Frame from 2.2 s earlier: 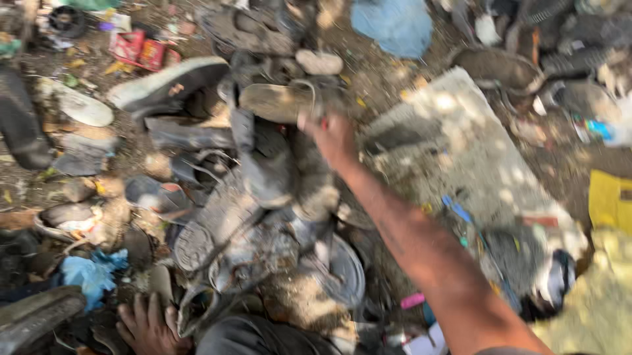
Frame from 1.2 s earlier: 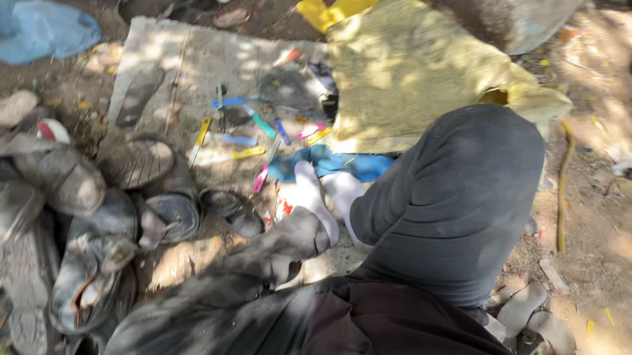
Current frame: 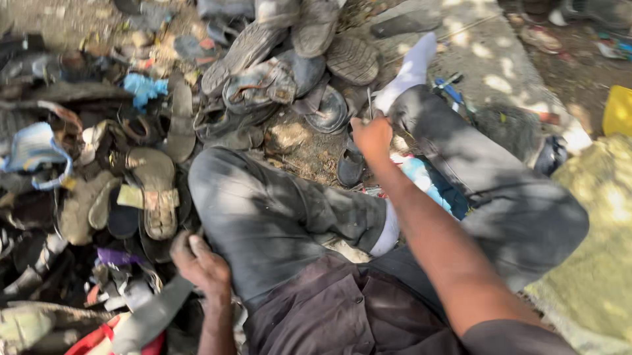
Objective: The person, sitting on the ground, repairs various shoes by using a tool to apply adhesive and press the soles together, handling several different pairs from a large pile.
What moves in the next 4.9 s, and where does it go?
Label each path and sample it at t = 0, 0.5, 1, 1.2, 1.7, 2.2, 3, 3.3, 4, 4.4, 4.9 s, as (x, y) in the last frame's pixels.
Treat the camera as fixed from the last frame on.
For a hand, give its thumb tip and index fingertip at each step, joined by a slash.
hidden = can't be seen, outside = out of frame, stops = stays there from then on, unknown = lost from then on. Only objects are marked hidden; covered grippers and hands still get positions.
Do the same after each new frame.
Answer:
red-handled knife: (370, 106) (401, 119) (388, 105) (400, 157) (412, 158) (399, 154) (383, 148) (381, 147) (371, 149) (400, 148) (385, 142)
small black strap shoe: (351, 163) (369, 137) (364, 25) stops
dark slide sandal: (322, 106) (322, 106) (331, 82) (341, 93) (338, 144) (345, 143) (343, 140) (343, 141) (350, 139) (356, 151) (364, 143)
left hand: (196, 236)/(191, 229) (303, 122)/(294, 110) (320, 102)/(326, 80) (348, 127)/(346, 95) (368, 154)/(368, 136) (377, 149)/(368, 130) (371, 138)/(363, 135) (368, 134)/(358, 129) (357, 127)/(352, 129) (371, 120)/(365, 117) (360, 109)/(359, 111)
right hand: (352, 121)/(367, 122) (379, 122)/(381, 118) (375, 102)/(379, 108) (392, 146)/(389, 147) (411, 164)/(408, 157) (404, 147)/(406, 139) (387, 154)/(390, 156) (386, 161)/(387, 163) (378, 156)/(382, 164) (402, 158)/(399, 167) (389, 146)/(390, 152)

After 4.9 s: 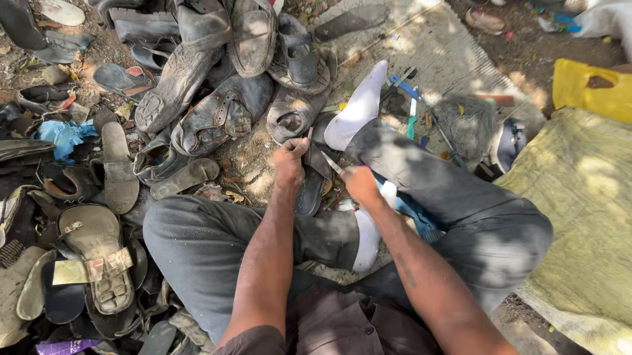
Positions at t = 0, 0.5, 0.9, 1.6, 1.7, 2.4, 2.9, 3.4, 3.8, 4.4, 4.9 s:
red-handled knife: (337, 168) (339, 178) (334, 183) (348, 190) (336, 175) (336, 182) (388, 204) (427, 210) (326, 162) (315, 177) (356, 204)
dark slide sandal: (315, 176) (313, 172) (314, 173) (310, 172) (310, 172) (315, 176) (341, 197) (364, 182) (193, 256) hidden hidden
sandal strap with tan lining: (314, 156) (314, 155) (312, 154) (277, 164) (250, 168) (113, 216) stops
dusty grey sneaker with pale sole: (295, 111) (295, 111) (295, 111) (295, 111) (295, 111) (295, 111) (295, 111) (295, 111) (295, 111) (295, 111) (289, 124)
left hand: (306, 140)/(305, 142) (306, 137)/(306, 139) (303, 130)/(304, 137) (267, 132)/(270, 133) (248, 138)/(249, 128) (304, 184)/(285, 180) (311, 190)/(309, 206) (311, 140)/(307, 133) (131, 291)/(144, 289) (199, 223)/(184, 211) (293, 150)/(290, 145)
right hand: (342, 172)/(344, 177) (347, 188)/(353, 194) (344, 191)/(348, 196) (364, 205)/(364, 210) (348, 188)/(349, 191) (329, 185)/(332, 196) (360, 206)/(371, 203) (394, 201)/(407, 198) (326, 157)/(328, 163) (331, 155)/(329, 161) (367, 204)/(363, 203)

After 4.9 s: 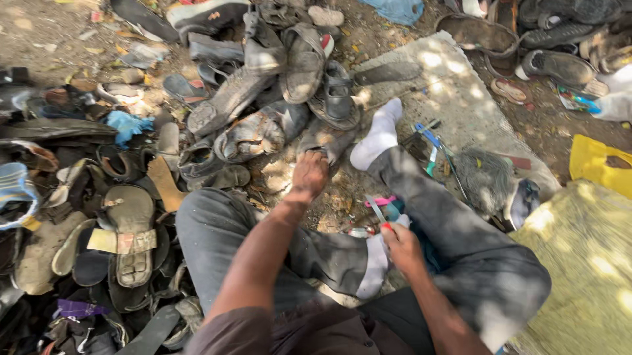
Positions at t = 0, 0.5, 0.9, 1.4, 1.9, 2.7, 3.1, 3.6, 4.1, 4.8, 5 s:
red-handled knife: (381, 217) (386, 219) (366, 223) (366, 223) (366, 223) (366, 223) (370, 221) (373, 219) (376, 217) (382, 232) (384, 243)
dusty grey sneaker with pale sole: (326, 143) (303, 194) (331, 182) (343, 202) (338, 222) (330, 249) (345, 214) (317, 152) (311, 165) (309, 186) (304, 198)
left hand: (323, 168)/(321, 164) (276, 207)/(273, 203) (300, 235)/(307, 227) (336, 191)/(331, 169) (349, 222)/(346, 210) (341, 252)/(340, 251) (338, 199)/(334, 194) (335, 184)/(311, 161) (301, 181)/(304, 173) (318, 207)/(300, 195) (320, 207)/(318, 202)
right hand: (385, 230)/(380, 229) (382, 229)/(378, 233) (387, 146)/(377, 142) (351, 191)/(349, 177) (366, 217)/(354, 206) (355, 243)/(345, 239) (362, 199)/(350, 200) (363, 229)/(365, 226) (372, 217)/(372, 218) (377, 227)/(376, 227) (380, 232)/(379, 231)

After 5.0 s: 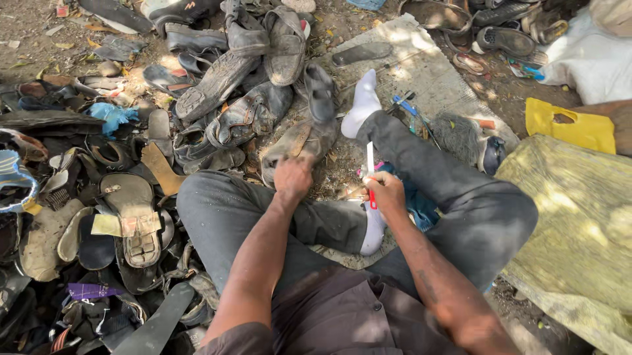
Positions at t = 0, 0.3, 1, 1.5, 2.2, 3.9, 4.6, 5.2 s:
red-handled knife: (371, 176) (372, 178) (368, 123) (341, 86) (357, 110) hidden (342, 133) (358, 162)
dusty grey sneaker with pale sole: (295, 150) (304, 145) (305, 141) (304, 138) (308, 131) (312, 127) (318, 126) (324, 142)
left hand: (309, 166)/(307, 163) (314, 166)/(318, 163) (323, 138)/(318, 139) (326, 147)/(326, 137) (333, 136)/(331, 130) (334, 130)/(333, 128) (328, 116)/(327, 116) (327, 175)/(323, 169)
right hand: (366, 180)/(365, 179) (367, 174)/(365, 171) (360, 158)/(362, 158) (340, 131)/(342, 131) (349, 161)/(349, 156) (327, 173)/(325, 173) (326, 179)/(330, 181) (335, 188)/(336, 198)

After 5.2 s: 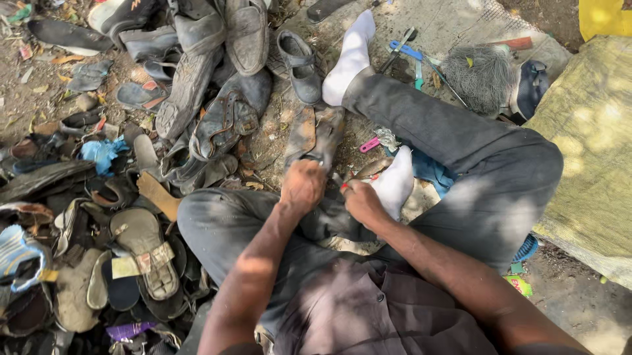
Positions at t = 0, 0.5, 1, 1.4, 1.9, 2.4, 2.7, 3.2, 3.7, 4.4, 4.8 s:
red-handled knife: (341, 184) (339, 152) (345, 158) (360, 173) (366, 166) (360, 199) (353, 203) (351, 202) (342, 196) (333, 143) (324, 158)
dusty grey sneaker with pale sole: (313, 143) (318, 140) (326, 139) (334, 125) (342, 124) (351, 125) (350, 133) (314, 146) (277, 154) (280, 142) (275, 143)
left hand: (326, 178)/(320, 174) (331, 154)/(325, 152) (343, 152)/(336, 157) (346, 142)/(342, 151) (340, 129)/(346, 138) (339, 122)/(350, 117) (354, 155)/(358, 144) (354, 166)/(355, 158) (327, 132)/(319, 130) (318, 125)/(309, 135) (307, 120)/(301, 131)
right hand: (341, 188)/(346, 196) (342, 155)/(343, 155) (355, 170)/(359, 174) (361, 177)/(366, 184) (368, 179)/(371, 181) (362, 198)/(361, 195) (362, 209)/(362, 213) (360, 212)/(360, 218) (356, 208)/(355, 210) (332, 147)/(335, 150) (324, 156)/(323, 154)

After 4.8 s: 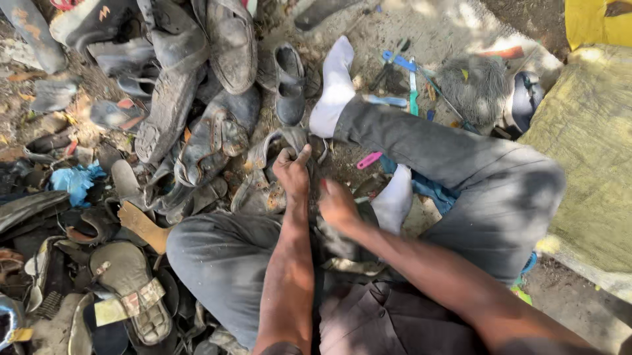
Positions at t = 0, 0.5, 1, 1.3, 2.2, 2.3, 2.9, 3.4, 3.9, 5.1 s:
red-handled knife: (323, 183) (334, 176) (324, 167) (324, 161) (320, 203) (317, 204) (338, 189) (342, 173) (345, 208) (343, 231)
dusty grey sneaker with pale sole: (274, 171) (279, 159) (273, 164) (279, 162) (283, 162) (278, 165) (292, 155) (305, 140) (296, 150) (308, 149)
left hand: (307, 146)/(301, 159) (310, 133)/(303, 135) (298, 149)/(296, 153) (301, 151)/(295, 154) (293, 146)/(290, 149) (296, 147)/(292, 149) (329, 167)/(317, 176) (331, 160)/(324, 171) (319, 162)/(318, 181) (291, 154)/(304, 145)
right hand: (323, 182)/(322, 179) (335, 181)/(338, 183) (328, 174)/(330, 180) (330, 173)/(329, 175) (323, 208)/(327, 212) (322, 211)/(325, 212) (340, 193)/(341, 192) (346, 184)/(349, 186) (347, 213)/(351, 214) (347, 232)/(348, 233)

